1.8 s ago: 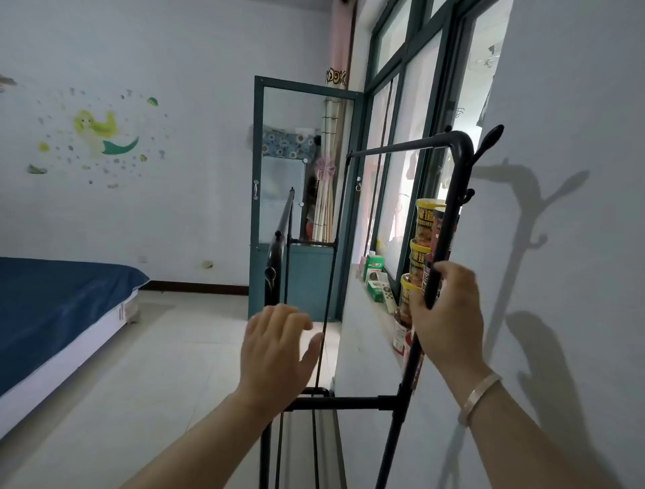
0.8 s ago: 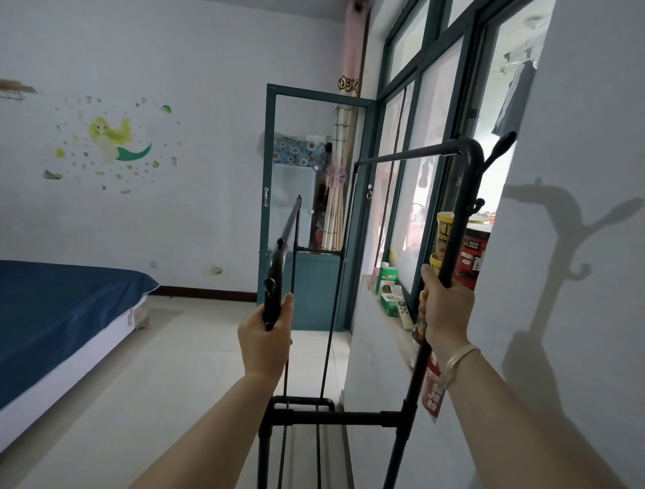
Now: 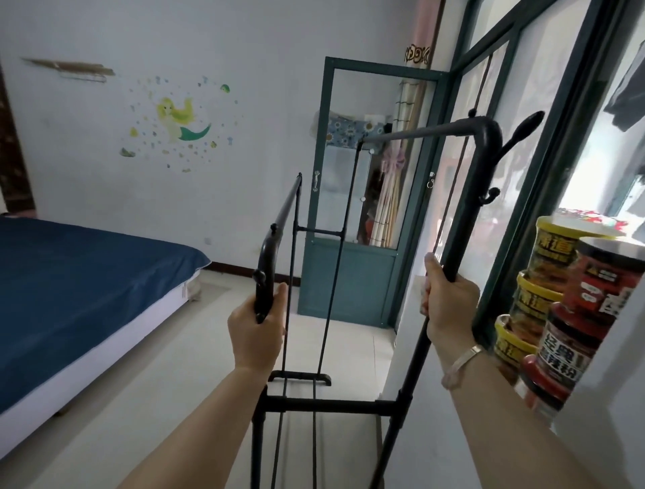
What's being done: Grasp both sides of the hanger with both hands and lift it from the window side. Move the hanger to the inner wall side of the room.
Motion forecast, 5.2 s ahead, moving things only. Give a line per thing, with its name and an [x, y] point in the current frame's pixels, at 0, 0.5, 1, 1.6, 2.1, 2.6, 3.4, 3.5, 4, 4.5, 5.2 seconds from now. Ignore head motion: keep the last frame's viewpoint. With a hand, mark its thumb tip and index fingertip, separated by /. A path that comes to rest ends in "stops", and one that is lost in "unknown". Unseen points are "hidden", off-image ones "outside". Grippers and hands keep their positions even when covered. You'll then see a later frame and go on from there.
black metal double-rail clothes rack: [333, 405] [332, 358] [320, 332] [286, 294] [293, 272] [307, 258] [294, 233] [294, 231] [306, 220] [307, 215] [296, 206]
left hand: [281, 286]/[281, 317] [283, 266]/[285, 290] [274, 254]/[276, 278] [252, 232]/[253, 249] [260, 220]/[261, 237] [276, 212]/[275, 226] [270, 197]/[271, 208] [270, 196]/[270, 206] [284, 189]/[285, 198] [288, 185]/[287, 195] [277, 180]/[279, 187]
right hand: [427, 255]/[425, 284] [402, 237]/[406, 257] [381, 227]/[385, 246] [343, 210]/[347, 225] [338, 201]/[341, 213] [341, 195]/[344, 205] [324, 185]/[327, 193] [323, 183]/[326, 192] [326, 178]/[329, 185] [323, 175]/[327, 182] [308, 170]/[311, 175]

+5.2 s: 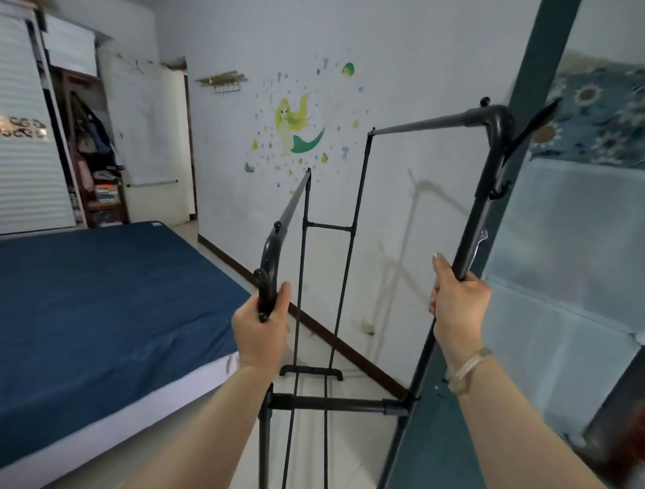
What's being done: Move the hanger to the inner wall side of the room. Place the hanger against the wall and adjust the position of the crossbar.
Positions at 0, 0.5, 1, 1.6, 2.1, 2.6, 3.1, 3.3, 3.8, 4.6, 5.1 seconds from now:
black metal double-rail clothes rack: [338, 404] [421, 357] [408, 327] [353, 278] [347, 251] [335, 237] [324, 227] [328, 224] [346, 217] [357, 225] [364, 208]
left hand: [287, 286]/[286, 314] [351, 271]/[348, 301] [351, 255]/[349, 279] [314, 223]/[315, 241] [314, 209]/[314, 224] [306, 201]/[307, 213] [300, 195]/[301, 206] [308, 192]/[309, 203] [335, 193]/[334, 201] [354, 191]/[342, 183] [367, 175]/[361, 185]
right hand: [436, 254]/[442, 279] [468, 235]/[480, 257] [449, 224]/[456, 243] [390, 201]/[398, 216] [373, 189]/[379, 202] [357, 182]/[361, 192] [345, 178]/[349, 188] [346, 177]/[350, 187] [360, 173]/[363, 181] [373, 172]/[383, 167] [380, 156]/[385, 151]

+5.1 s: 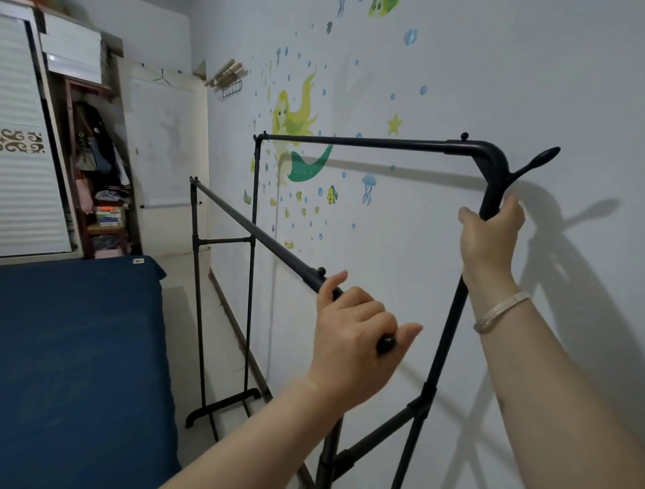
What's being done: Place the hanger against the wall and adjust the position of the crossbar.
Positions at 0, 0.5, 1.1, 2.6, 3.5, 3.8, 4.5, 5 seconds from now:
black metal double-rail clothes rack: [381, 432] [372, 438] [221, 232] [240, 213] [249, 221] [236, 215] [256, 218] [247, 218]
left hand: [404, 306]/[376, 337] [442, 330]/[406, 350] [229, 251]/[240, 209] [221, 197]/[215, 191] [236, 209]/[262, 204] [258, 233]/[270, 236] [271, 232]/[280, 232] [247, 242]/[267, 212]
right hand: [465, 211]/[485, 197] [476, 203]/[498, 191] [249, 162]/[279, 120] [226, 208]/[225, 194] [246, 219]/[264, 212] [268, 241]/[288, 248] [291, 247]/[302, 241] [282, 255]/[316, 228]

